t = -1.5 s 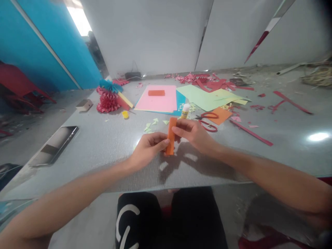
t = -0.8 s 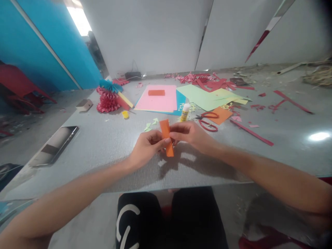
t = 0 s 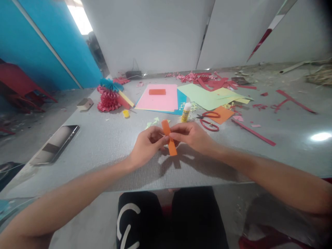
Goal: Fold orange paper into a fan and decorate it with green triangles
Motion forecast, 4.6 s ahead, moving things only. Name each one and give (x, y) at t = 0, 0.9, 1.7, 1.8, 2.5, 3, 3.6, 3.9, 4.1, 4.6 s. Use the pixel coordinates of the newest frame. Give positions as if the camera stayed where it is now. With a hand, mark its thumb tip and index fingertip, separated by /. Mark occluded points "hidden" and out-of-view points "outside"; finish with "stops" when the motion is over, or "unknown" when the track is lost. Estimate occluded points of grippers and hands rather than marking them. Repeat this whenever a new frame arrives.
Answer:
pleated orange paper strip: (170, 138) (170, 140) (166, 133) (166, 133) (168, 131) (168, 132) (170, 133) (168, 132) (164, 133) (165, 132)
left hand: (171, 137)/(166, 136) (169, 140)/(167, 140) (166, 135)/(163, 135) (167, 133)/(162, 135) (170, 138)/(162, 134) (171, 140)/(164, 135) (167, 140)/(166, 135) (170, 140)/(164, 131) (170, 137)/(164, 127) (170, 134)/(164, 132)
right hand: (168, 136)/(167, 137) (171, 139)/(171, 137) (169, 140)/(167, 140) (169, 138)/(168, 138) (168, 133)/(170, 138) (168, 135)/(172, 136) (168, 137)/(165, 126) (169, 136)/(168, 124) (170, 133)/(170, 125) (170, 131)/(171, 127)

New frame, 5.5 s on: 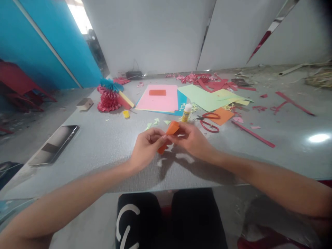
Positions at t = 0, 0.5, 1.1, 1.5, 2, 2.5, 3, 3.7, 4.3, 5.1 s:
pleated orange paper strip: (168, 137) (170, 138) (172, 142) (172, 143) (165, 138) (166, 131) (167, 134) (169, 138) stops
left hand: (170, 135)/(167, 138) (170, 138)/(168, 140) (169, 142)/(167, 138) (169, 144)/(167, 141) (166, 140)/(165, 136) (167, 136)/(167, 139) (170, 141)/(167, 147) (166, 150)/(163, 151) (167, 141)/(167, 145) (169, 142)/(171, 139)
right hand: (166, 138)/(169, 130) (169, 137)/(170, 137) (173, 140)/(173, 138) (170, 142)/(168, 136) (171, 145)/(169, 141) (169, 134)/(170, 137) (167, 133)/(174, 137) (168, 140)/(164, 131) (172, 136)/(173, 134) (176, 136)/(175, 137)

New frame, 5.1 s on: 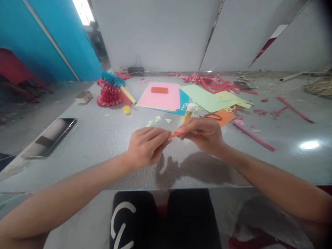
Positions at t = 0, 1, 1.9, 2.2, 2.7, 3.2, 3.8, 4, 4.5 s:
pleated orange paper strip: (171, 136) (173, 136) (171, 135) (172, 134) (174, 129) (167, 128) (164, 138) (166, 139) (172, 138)
left hand: (171, 140)/(173, 137) (171, 140)/(169, 141) (172, 131)/(168, 148) (173, 135)/(171, 134) (174, 136)/(172, 132) (168, 130)/(167, 127) (165, 133)/(168, 126) (165, 136)/(168, 129) (170, 137)/(170, 130)
right hand: (179, 135)/(178, 135) (180, 137)/(180, 137) (175, 130)/(177, 132) (174, 129)/(176, 132) (173, 134)/(172, 126) (173, 133)/(176, 133) (168, 138)/(174, 134) (167, 139)/(169, 135) (168, 136)/(171, 137)

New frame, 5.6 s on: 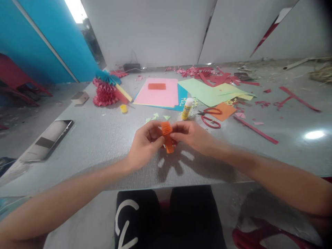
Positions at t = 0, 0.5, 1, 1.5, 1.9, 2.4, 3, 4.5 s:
pleated orange paper strip: (168, 137) (169, 136) (169, 140) (166, 139) (170, 145) (166, 136) (168, 137) (170, 133)
left hand: (168, 137)/(167, 129) (169, 136)/(167, 135) (169, 138)/(166, 137) (167, 137)/(163, 136) (165, 139)/(167, 137) (173, 141)/(169, 130) (168, 141)/(172, 137) (169, 136)/(170, 133)
right hand: (170, 137)/(169, 137) (169, 136)/(170, 138) (169, 137)/(171, 135) (170, 134)/(170, 134) (167, 134)/(170, 136) (171, 135)/(173, 130) (173, 135)/(171, 134) (176, 131)/(178, 135)

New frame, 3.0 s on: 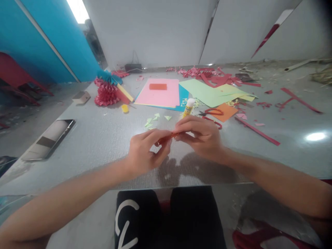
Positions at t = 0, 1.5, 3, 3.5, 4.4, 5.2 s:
pleated orange paper strip: (169, 137) (171, 134) (163, 130) (165, 135) (167, 136) (164, 138)
yellow glue stick: (188, 108) (188, 108) (188, 108) (188, 108) (188, 107) (175, 122)
left hand: (169, 141)/(173, 137) (170, 136)/(172, 134) (162, 134)/(164, 129) (167, 135)/(164, 131) (162, 137)/(165, 136) (159, 135)/(162, 127)
right hand: (174, 136)/(172, 134) (178, 131)/(180, 136) (170, 132)/(170, 125) (171, 135)/(170, 131) (183, 109)/(185, 109) (170, 124)/(173, 122)

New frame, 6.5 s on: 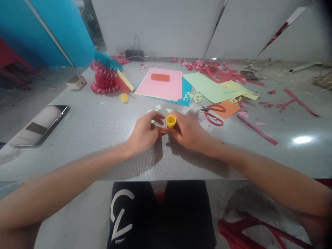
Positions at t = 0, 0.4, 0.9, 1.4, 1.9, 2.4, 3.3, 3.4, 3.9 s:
yellow glue stick: (171, 122) (173, 121) (175, 120) (174, 122) (188, 111) (181, 125) (184, 128) (185, 128) (193, 118)
left hand: (159, 130)/(164, 121) (159, 130)/(164, 121) (159, 129)/(164, 121) (158, 129)/(163, 120) (156, 130)/(163, 120) (157, 129)/(161, 114) (159, 127)/(163, 113) stops
right hand: (164, 128)/(169, 126) (169, 127)/(174, 125) (169, 126)/(175, 123) (170, 126)/(174, 124) (180, 118)/(182, 115) (177, 129)/(175, 125) (183, 133)/(179, 133) (185, 133)/(179, 134) (185, 122)/(183, 122)

